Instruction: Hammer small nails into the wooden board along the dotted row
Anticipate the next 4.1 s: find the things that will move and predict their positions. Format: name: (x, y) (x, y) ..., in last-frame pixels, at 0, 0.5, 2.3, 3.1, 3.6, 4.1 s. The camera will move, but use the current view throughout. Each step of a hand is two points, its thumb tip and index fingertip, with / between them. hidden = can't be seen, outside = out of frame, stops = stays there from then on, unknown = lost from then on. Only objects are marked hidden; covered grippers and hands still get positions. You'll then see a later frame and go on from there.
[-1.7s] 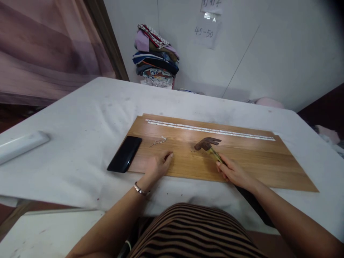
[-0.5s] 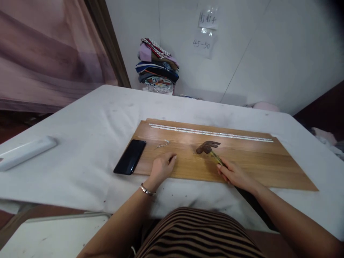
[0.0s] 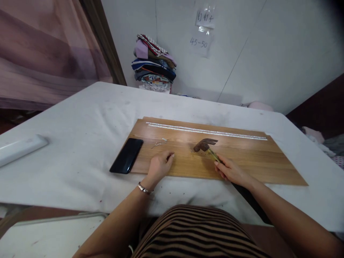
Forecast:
right hand: (213, 163)/(216, 166) (213, 163)/(216, 168) (214, 163)/(208, 157) unknown

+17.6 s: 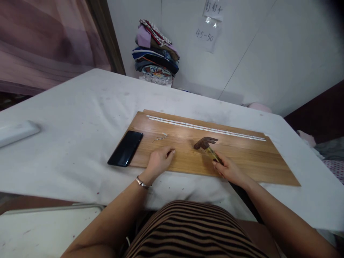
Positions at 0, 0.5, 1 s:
claw hammer with black grip: hidden (219, 155) (200, 137)
left hand: (173, 152)/(174, 151) (179, 151)/(181, 151) (210, 108)/(210, 113)

